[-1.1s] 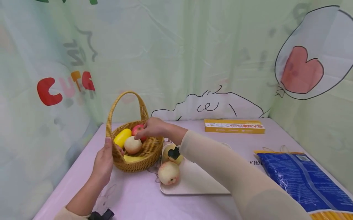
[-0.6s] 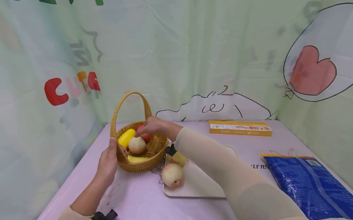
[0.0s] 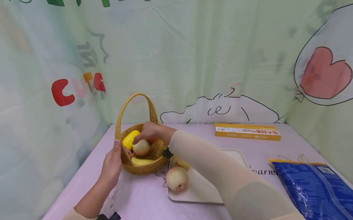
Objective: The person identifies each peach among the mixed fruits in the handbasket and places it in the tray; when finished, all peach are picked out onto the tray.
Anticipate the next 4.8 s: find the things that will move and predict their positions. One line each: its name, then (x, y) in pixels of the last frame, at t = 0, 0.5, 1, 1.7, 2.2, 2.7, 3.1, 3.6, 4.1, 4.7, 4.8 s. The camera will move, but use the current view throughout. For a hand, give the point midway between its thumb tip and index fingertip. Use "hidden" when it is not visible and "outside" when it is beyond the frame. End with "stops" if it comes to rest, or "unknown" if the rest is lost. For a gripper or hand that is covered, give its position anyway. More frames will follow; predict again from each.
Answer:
pale pink-blushed peach: (141, 147) (139, 151) (139, 150) (139, 142) (142, 137) (145, 136) (151, 135) (161, 136) (174, 137) (193, 150) (197, 155)
right hand: (147, 140) (144, 147) (143, 147) (146, 139) (151, 136) (156, 135) (159, 135) (169, 135) (181, 134) (202, 147) (204, 152)

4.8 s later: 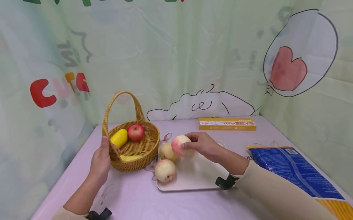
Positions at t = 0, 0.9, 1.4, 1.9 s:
pale pink-blushed peach: (182, 146) (187, 164) stops
right hand: (189, 143) (193, 162) (195, 159) (199, 146)

